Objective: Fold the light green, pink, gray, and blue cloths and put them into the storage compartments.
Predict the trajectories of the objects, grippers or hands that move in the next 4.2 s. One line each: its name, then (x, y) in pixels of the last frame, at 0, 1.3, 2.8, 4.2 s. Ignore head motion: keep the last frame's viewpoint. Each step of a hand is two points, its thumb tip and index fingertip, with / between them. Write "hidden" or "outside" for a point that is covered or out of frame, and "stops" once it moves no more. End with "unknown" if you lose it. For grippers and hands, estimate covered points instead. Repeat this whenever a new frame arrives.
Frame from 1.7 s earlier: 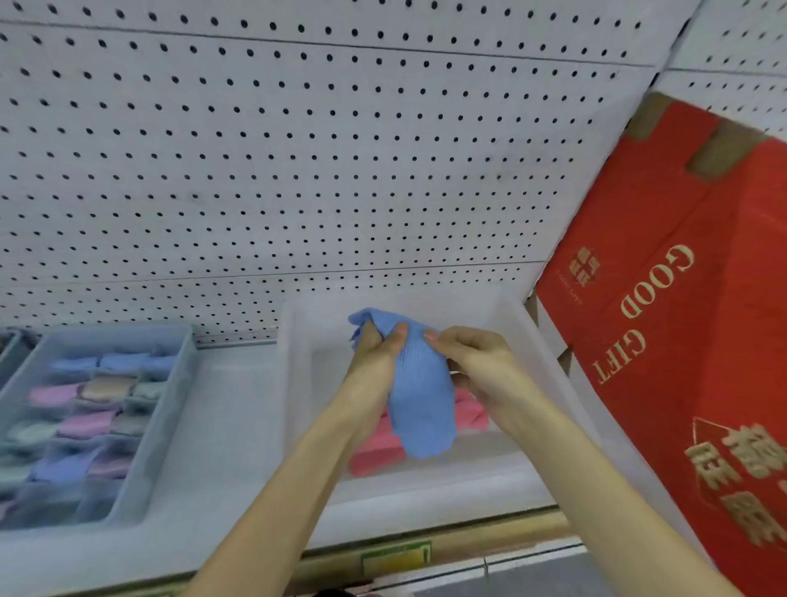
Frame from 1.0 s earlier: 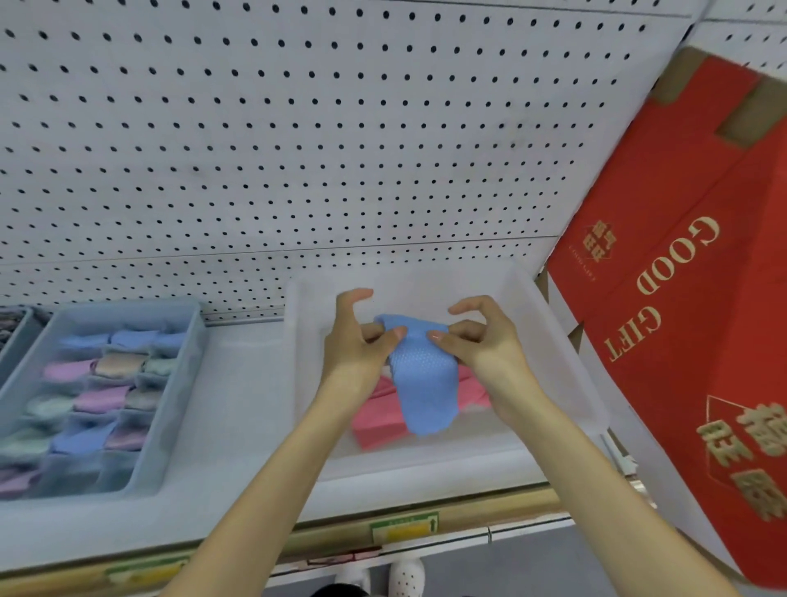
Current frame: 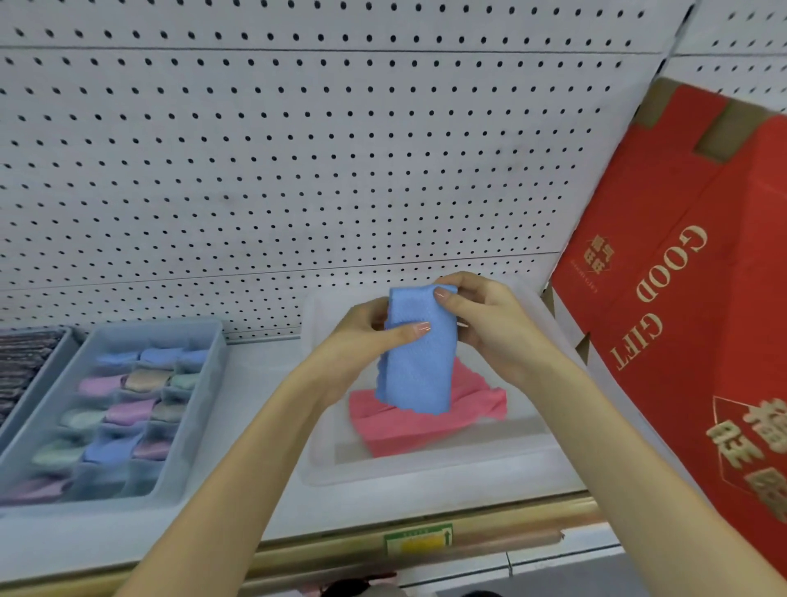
blue cloth: (421, 350) (411, 314) (426, 344) (12, 480)
left hand: (431, 331)/(425, 315) (402, 330)/(427, 321) (414, 359)/(424, 335) (64, 452)/(36, 495)
right hand: (433, 294)/(430, 296) (432, 323)/(429, 328) (434, 353)/(420, 331) (68, 478)/(105, 472)

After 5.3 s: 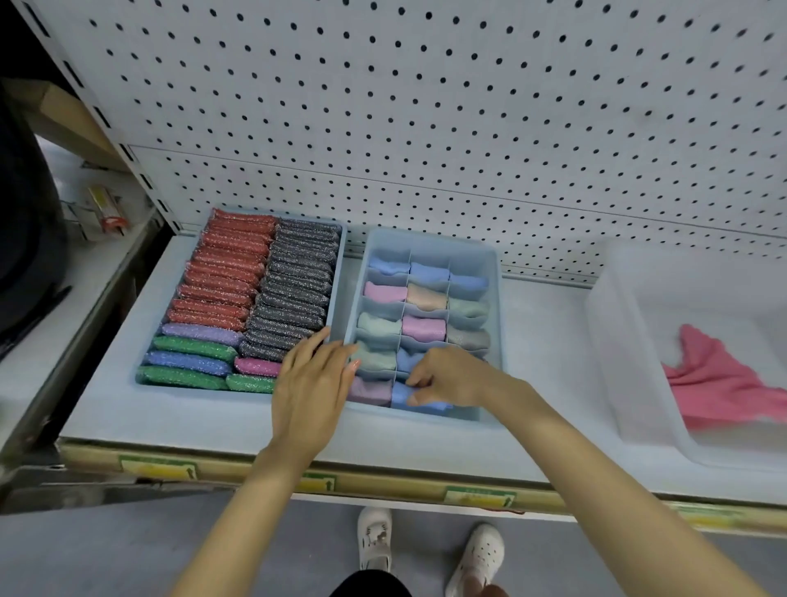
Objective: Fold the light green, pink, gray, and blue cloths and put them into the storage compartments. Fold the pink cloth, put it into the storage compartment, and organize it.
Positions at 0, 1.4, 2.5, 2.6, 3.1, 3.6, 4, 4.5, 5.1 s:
blue cloth: (409, 396) (460, 402) stops
bright pink cloth: (719, 386) (710, 391) outside outside outside outside outside outside outside
left hand: (349, 357)/(346, 351) (751, 371)/(717, 335) outside outside outside outside outside outside outside
right hand: (411, 399)/(435, 396) (721, 387)/(699, 375) outside outside outside outside outside outside outside

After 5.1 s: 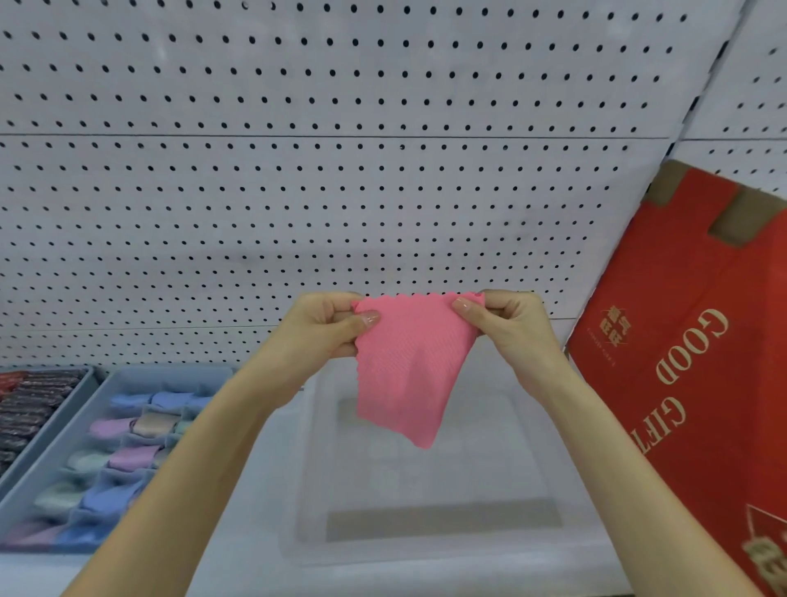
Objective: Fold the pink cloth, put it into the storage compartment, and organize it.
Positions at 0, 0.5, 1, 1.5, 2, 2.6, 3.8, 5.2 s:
bright pink cloth: (412, 361) (419, 369) (436, 347) (449, 385) (412, 365) (381, 451) (319, 480) (307, 495)
left hand: (373, 317)/(388, 327) (397, 311)/(418, 315) (388, 305)/(400, 284) (455, 326)/(446, 308) (398, 281)/(380, 308) (315, 394)/(297, 422) (241, 502)/(249, 503) (227, 490)/(235, 501)
right hand: (453, 301)/(444, 309) (434, 315)/(446, 321) (473, 277)/(490, 288) (431, 286)/(450, 282) (452, 376)/(442, 386) (453, 435)/(460, 443) (385, 434)/(379, 436) (384, 465)/(385, 479)

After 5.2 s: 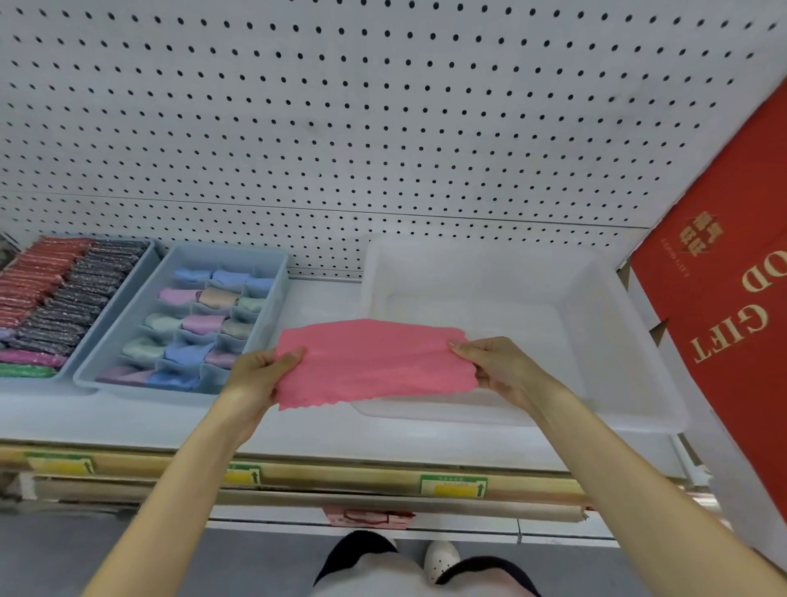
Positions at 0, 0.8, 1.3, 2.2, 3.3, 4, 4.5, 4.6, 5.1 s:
bright pink cloth: (374, 362) (483, 291) (502, 282) (545, 316) (499, 342) (505, 301) (496, 295) (498, 297) (505, 297)
left hand: (302, 349)/(309, 360) (376, 265)/(401, 290) (437, 350)/(431, 339) (585, 292)/(591, 291) (489, 331)/(494, 292) (514, 294)/(518, 294) (485, 302)/(470, 265) (482, 302)/(485, 266) (499, 343)/(502, 318)
right hand: (447, 344)/(445, 357) (582, 277)/(584, 288) (577, 216)/(580, 173) (546, 180)/(541, 177) (512, 320)/(517, 300) (527, 249)/(521, 253) (515, 315)/(525, 306) (527, 322)/(517, 310) (522, 302)/(513, 310)

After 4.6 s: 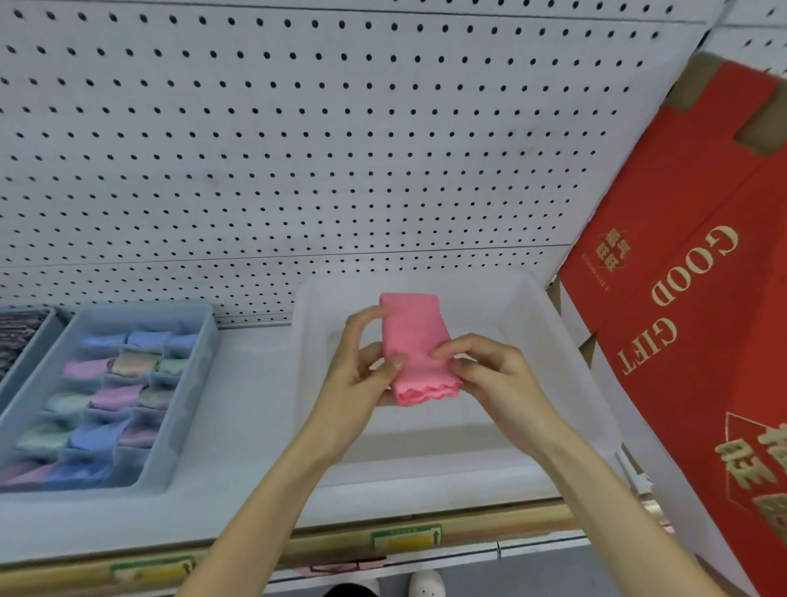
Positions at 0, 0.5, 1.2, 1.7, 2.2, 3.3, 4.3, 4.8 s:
bright pink cloth: (417, 348) (429, 349) (431, 372) (176, 415) outside outside outside outside
left hand: (402, 355)/(401, 316) (424, 396)/(425, 368) (400, 372)/(411, 350) (225, 388)/(239, 371) outside/(37, 394) outside/(0, 395) (53, 451)/(69, 428) (31, 433)/(23, 431)
right hand: (451, 368)/(434, 363) (442, 350)/(436, 358) (430, 372)/(420, 352) (260, 399)/(245, 361) (7, 439)/(6, 424) (30, 417)/(54, 400) (71, 451)/(79, 423) (106, 444)/(113, 436)

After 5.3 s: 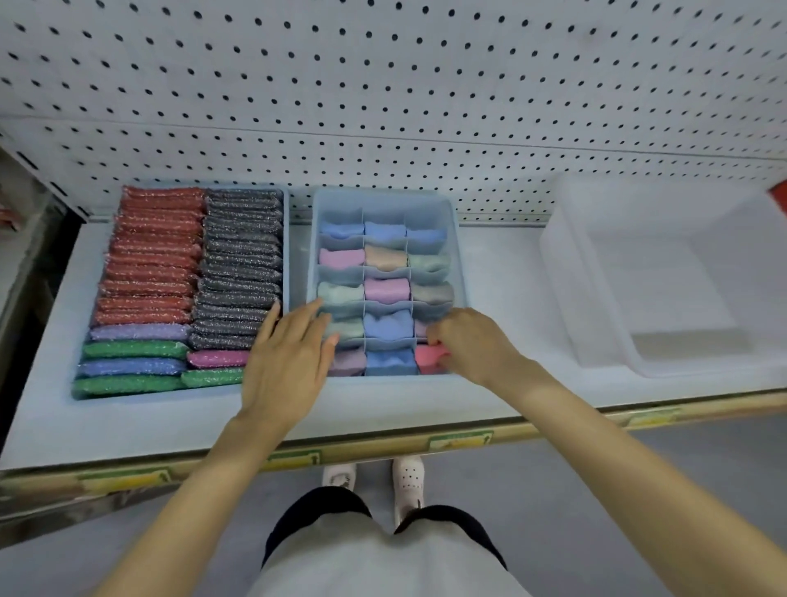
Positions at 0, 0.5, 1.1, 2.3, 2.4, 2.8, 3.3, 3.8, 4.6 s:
bright pink cloth: (430, 358) (430, 363) (452, 346) stops
left hand: (328, 335)/(316, 327) (330, 331)/(314, 329) (329, 342)/(323, 324) (316, 312)/(313, 304) (315, 315)/(312, 301) (310, 320)/(303, 295) (312, 319)/(305, 295) (318, 308)/(307, 283) (311, 300)/(309, 250)
right hand: (447, 347)/(440, 345) (432, 356)/(448, 359) (374, 328)/(380, 324) (334, 338)/(331, 340) (332, 334)/(332, 341) (329, 301)/(338, 306) (329, 269)/(332, 265) (333, 242)/(324, 232) (371, 244)/(367, 238)

